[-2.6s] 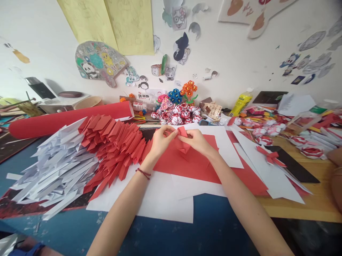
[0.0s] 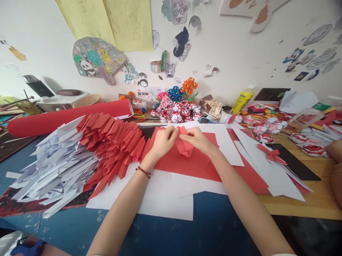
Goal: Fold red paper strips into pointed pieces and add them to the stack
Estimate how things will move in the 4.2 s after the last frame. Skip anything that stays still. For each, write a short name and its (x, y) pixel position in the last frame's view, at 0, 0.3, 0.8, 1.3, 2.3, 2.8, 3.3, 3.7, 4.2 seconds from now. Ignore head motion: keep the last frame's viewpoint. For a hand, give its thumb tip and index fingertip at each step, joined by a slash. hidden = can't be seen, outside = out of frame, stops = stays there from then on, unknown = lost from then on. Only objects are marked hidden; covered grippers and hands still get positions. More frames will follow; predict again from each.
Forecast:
red folded paper strip: (184, 142) (183, 141) (182, 135) (181, 122) (183, 123) stops
left hand: (178, 130)/(173, 139) (177, 129)/(171, 138) (175, 127)/(174, 130) (173, 129)/(170, 132) (183, 134)/(175, 140) (175, 134)/(181, 129) (176, 135)/(181, 135) (177, 131)/(175, 124) (179, 130)/(177, 134)
right hand: (179, 135)/(191, 139) (178, 134)/(190, 139) (178, 138)/(177, 138) (188, 125)/(189, 127) (183, 128)/(187, 137) (183, 129)/(186, 135) (183, 132)/(183, 136) (181, 135)/(180, 135) (181, 135)/(180, 136)

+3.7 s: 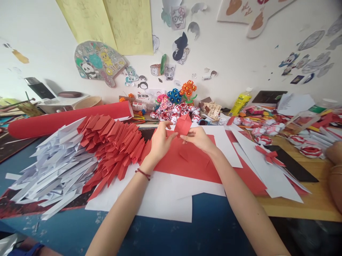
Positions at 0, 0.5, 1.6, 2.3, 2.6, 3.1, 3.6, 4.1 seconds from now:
red folded paper strip: (183, 126) (183, 126) (183, 125) (184, 124) (185, 125) (184, 132) (186, 136) (191, 139)
left hand: (176, 133)/(174, 126) (178, 132)/(176, 136) (176, 130)/(176, 136) (180, 133)/(177, 140) (178, 132)/(176, 136) (179, 133)/(177, 136) (178, 139)/(178, 140) (184, 137)/(181, 140)
right hand: (180, 137)/(179, 137) (180, 137)/(179, 138) (181, 135)/(179, 136) (181, 132)/(181, 134) (181, 133)/(181, 136) (192, 123)/(191, 127) (194, 134)/(195, 136) (197, 139)/(198, 142)

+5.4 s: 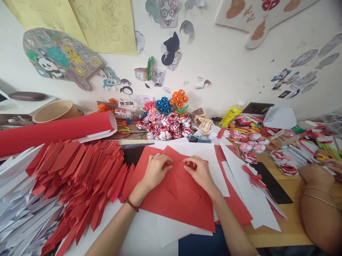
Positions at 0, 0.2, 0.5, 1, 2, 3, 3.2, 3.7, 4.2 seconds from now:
right hand: (187, 166)/(183, 163) (187, 166)/(183, 163) (186, 164)/(182, 164) (186, 163)/(181, 164) (187, 165)/(180, 166) (185, 168)/(182, 172) (184, 168)/(184, 173) (188, 168)/(182, 169) (190, 169)/(181, 167)

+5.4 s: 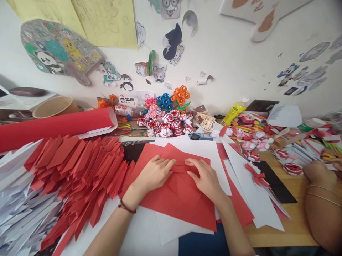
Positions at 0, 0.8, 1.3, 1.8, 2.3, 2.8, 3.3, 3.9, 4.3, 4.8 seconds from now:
left hand: (171, 170)/(174, 164) (172, 167)/(171, 168) (171, 165)/(170, 168) (171, 165)/(169, 167) (170, 167)/(179, 163) (165, 169)/(174, 170) (166, 164)/(172, 166) (175, 164)/(173, 162) (177, 165)/(174, 164) (173, 167)/(172, 168)
right hand: (192, 170)/(186, 161) (187, 168)/(187, 170) (186, 165)/(187, 169) (186, 165)/(187, 169) (186, 167)/(189, 166) (187, 167)/(188, 164) (186, 168)/(186, 163) (184, 168)/(185, 167) (185, 167)/(184, 166) (186, 169)/(184, 171)

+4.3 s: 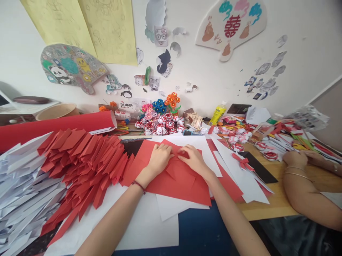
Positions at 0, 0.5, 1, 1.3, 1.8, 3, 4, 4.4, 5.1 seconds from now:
red folded paper strip: (176, 156) (175, 157) (177, 158) (176, 159) (175, 157) (176, 155) (171, 157) (74, 155) (63, 153)
left hand: (173, 155)/(171, 154) (170, 155)/(169, 157) (168, 158)/(168, 161) (168, 160)/(167, 163) (167, 156)/(167, 158) (173, 157)/(171, 158) (165, 161)/(165, 160) (91, 154)/(94, 154) (73, 151)/(72, 156)
right hand: (180, 156)/(179, 155) (181, 156)/(179, 158) (185, 157)/(181, 162) (184, 159)/(180, 163) (180, 157)/(179, 159) (181, 155)/(179, 157) (180, 155)/(177, 156) (180, 154)/(176, 155) (177, 156)/(173, 157)

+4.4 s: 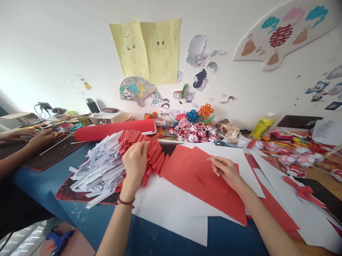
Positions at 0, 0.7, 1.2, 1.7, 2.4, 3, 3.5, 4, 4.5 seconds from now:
red folded paper strip: (140, 144) (133, 143) hidden hidden hidden hidden hidden hidden hidden
left hand: (149, 145)/(149, 147) (138, 142)/(136, 146) (184, 152)/(180, 154) (190, 148)/(190, 149) (195, 152)/(200, 145) (199, 150)/(199, 149) (199, 148)/(199, 146) stops
right hand: (213, 160)/(208, 161) (210, 161)/(205, 163) (210, 159)/(206, 161) (202, 152)/(201, 155) (203, 145)/(199, 146) (203, 145)/(200, 146) (201, 147)/(201, 152) (201, 147)/(199, 148) (201, 148)/(199, 148)

